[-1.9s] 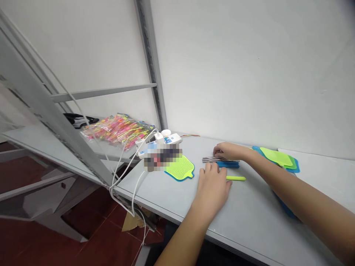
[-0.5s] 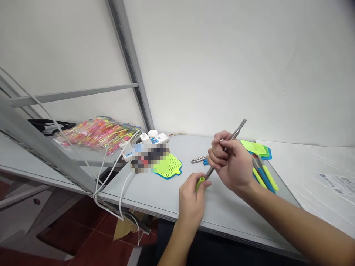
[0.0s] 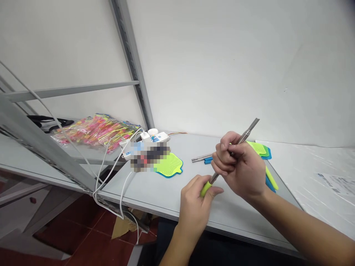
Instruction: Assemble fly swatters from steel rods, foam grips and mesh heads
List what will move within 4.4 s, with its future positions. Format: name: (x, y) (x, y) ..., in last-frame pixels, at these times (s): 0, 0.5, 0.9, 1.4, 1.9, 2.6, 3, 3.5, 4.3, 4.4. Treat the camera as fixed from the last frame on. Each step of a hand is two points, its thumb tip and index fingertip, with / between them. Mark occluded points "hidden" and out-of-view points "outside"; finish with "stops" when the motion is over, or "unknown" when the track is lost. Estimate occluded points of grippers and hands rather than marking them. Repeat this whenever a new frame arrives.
lime green foam grip: (205, 189) (212, 193) (212, 194) (207, 199) (203, 188) (159, 174) (167, 196) (212, 199) stops
telescopic steel rod: (235, 150) (241, 167) (256, 180) (234, 171) (217, 163) (162, 159) (172, 161) (228, 184) stops
lime green mesh swatter head: (169, 164) (169, 164) (169, 164) (169, 164) (169, 164) (166, 164) (194, 151) (280, 158) (268, 160) (268, 160)
left hand: (219, 185)/(217, 185) (224, 191)/(229, 185) (191, 172)/(206, 170) (186, 173)/(200, 179) (212, 184)/(215, 191) (164, 170)/(168, 176) (171, 174)/(180, 184) (224, 196)/(225, 206) (226, 197)/(231, 200) (226, 197)/(230, 200)
right hand: (225, 149)/(228, 152) (238, 157)/(231, 160) (285, 149)/(271, 180) (257, 159)/(241, 188) (218, 142)/(212, 160) (172, 177)/(166, 172) (206, 159)/(205, 156) (268, 173)/(264, 184) (261, 174)/(258, 185) (261, 174)/(258, 185)

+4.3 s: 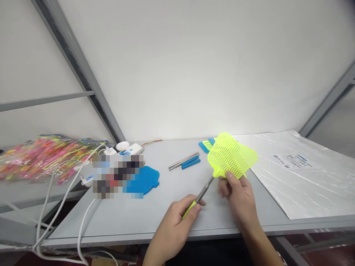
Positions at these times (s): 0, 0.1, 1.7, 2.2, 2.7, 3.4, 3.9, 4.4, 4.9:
lime green foam grip: (189, 210) (189, 210) hidden hidden hidden hidden hidden hidden (183, 191)
telescopic steel rod: (205, 190) (204, 190) (193, 148) (193, 147) (197, 153) (205, 159) (206, 159) (205, 157) (205, 162)
lime green mesh swatter head: (231, 157) (232, 156) hidden hidden hidden (230, 140) (231, 141) (222, 133) (220, 141)
left hand: (200, 204)/(206, 205) (200, 204)/(206, 205) (188, 154)/(187, 160) (189, 151)/(193, 163) (192, 158)/(191, 165) (199, 159)/(204, 173) (202, 161)/(206, 173) (201, 159)/(204, 170) (203, 162)/(205, 174)

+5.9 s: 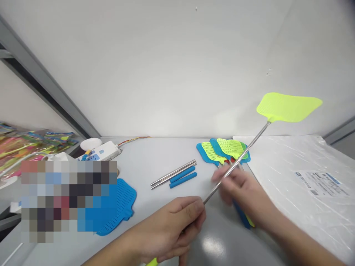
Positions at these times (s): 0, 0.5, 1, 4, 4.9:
lime green foam grip: (153, 262) (143, 259) (136, 248) (169, 178) (162, 173)
telescopic steel rod: (233, 167) (254, 158) (273, 150) (247, 157) (201, 162)
lime green mesh swatter head: (287, 107) (341, 85) outside (324, 127) (276, 145)
left hand: (202, 203)/(200, 228) (201, 206)/(193, 228) (196, 204)/(185, 224) (169, 175)/(173, 184) (164, 169)/(162, 180)
right hand: (228, 169)/(219, 176) (272, 137)/(261, 146) (269, 147)/(256, 157) (322, 129)/(312, 137) (278, 142)/(268, 143)

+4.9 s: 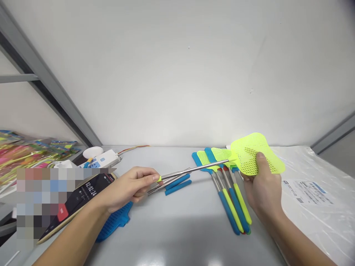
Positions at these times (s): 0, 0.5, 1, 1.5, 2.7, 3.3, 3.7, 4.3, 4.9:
lime green foam grip: (159, 179) (178, 187) (192, 213) (235, 202) (251, 220) (237, 203) (236, 204) (235, 210) hidden
telescopic steel rod: (194, 169) (192, 181) (212, 182) (236, 165) (228, 181) (227, 174) (227, 175) (220, 182) hidden
lime green mesh swatter head: (255, 154) (235, 163) (239, 146) (241, 134) (216, 153) (220, 154) (221, 156) (215, 158) hidden
left hand: (160, 175)/(159, 186) (179, 183)/(181, 195) (195, 202)/(199, 212) (203, 216)/(201, 222) (251, 200)/(239, 212) (241, 193)/(229, 202) (239, 193)/(231, 206) (195, 207)/(187, 212) (177, 208)/(173, 200)
right hand: (259, 151)/(252, 152) (236, 164)/(228, 160) (205, 182)/(203, 188) (231, 165)/(240, 180) (222, 174)/(234, 185) (233, 164)/(244, 175) (233, 163)/(244, 174) (216, 176)/(227, 186) (182, 174)/(191, 180)

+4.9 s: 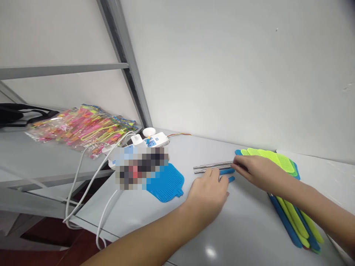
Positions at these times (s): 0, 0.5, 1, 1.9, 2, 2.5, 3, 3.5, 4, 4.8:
blue foam grip: (227, 180) (230, 185) (247, 225) (237, 207) (240, 209) (256, 222) (235, 197) (241, 197) (243, 193) (223, 197)
telescopic steel rod: (213, 165) (209, 164) (277, 149) (296, 173) (289, 177) (292, 182) (310, 181) (270, 181) (279, 174) (263, 184)
left hand: (226, 194)/(222, 186) (217, 205)/(227, 195) (262, 221)/(237, 212) (261, 218)/(235, 211) (257, 213)/(238, 211) (254, 212)/(252, 217) (247, 197)/(246, 199) (249, 199)/(247, 211) (240, 180)/(248, 201) (220, 171)/(229, 192)
right hand: (233, 165)/(241, 173) (216, 164)/(217, 166) (260, 164)/(269, 164) (260, 184)/(268, 186) (252, 188)/(257, 189) (261, 192)/(263, 193) (269, 179)/(264, 182) (262, 156)/(240, 169) (301, 130)/(293, 154) (240, 162)/(244, 190)

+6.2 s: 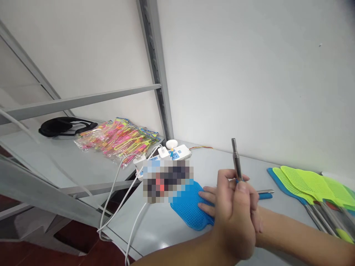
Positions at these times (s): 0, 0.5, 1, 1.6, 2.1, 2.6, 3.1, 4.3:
blue foam grip: (239, 182) hidden hidden hidden hidden hidden hidden outside
telescopic steel rod: (236, 159) (235, 156) (278, 187) (304, 218) (310, 225) (318, 232) (316, 235) hidden
blue mesh swatter head: hidden (241, 248) outside (354, 191) (347, 192) (352, 198) (351, 203) (337, 217)
left hand: (240, 178)/(243, 180) (237, 172)/(242, 179) (273, 202)/(277, 218) (297, 225)/(298, 243) (300, 230)/(306, 250) (313, 238)/(321, 264) (309, 236)/(314, 262) (320, 243)/outside

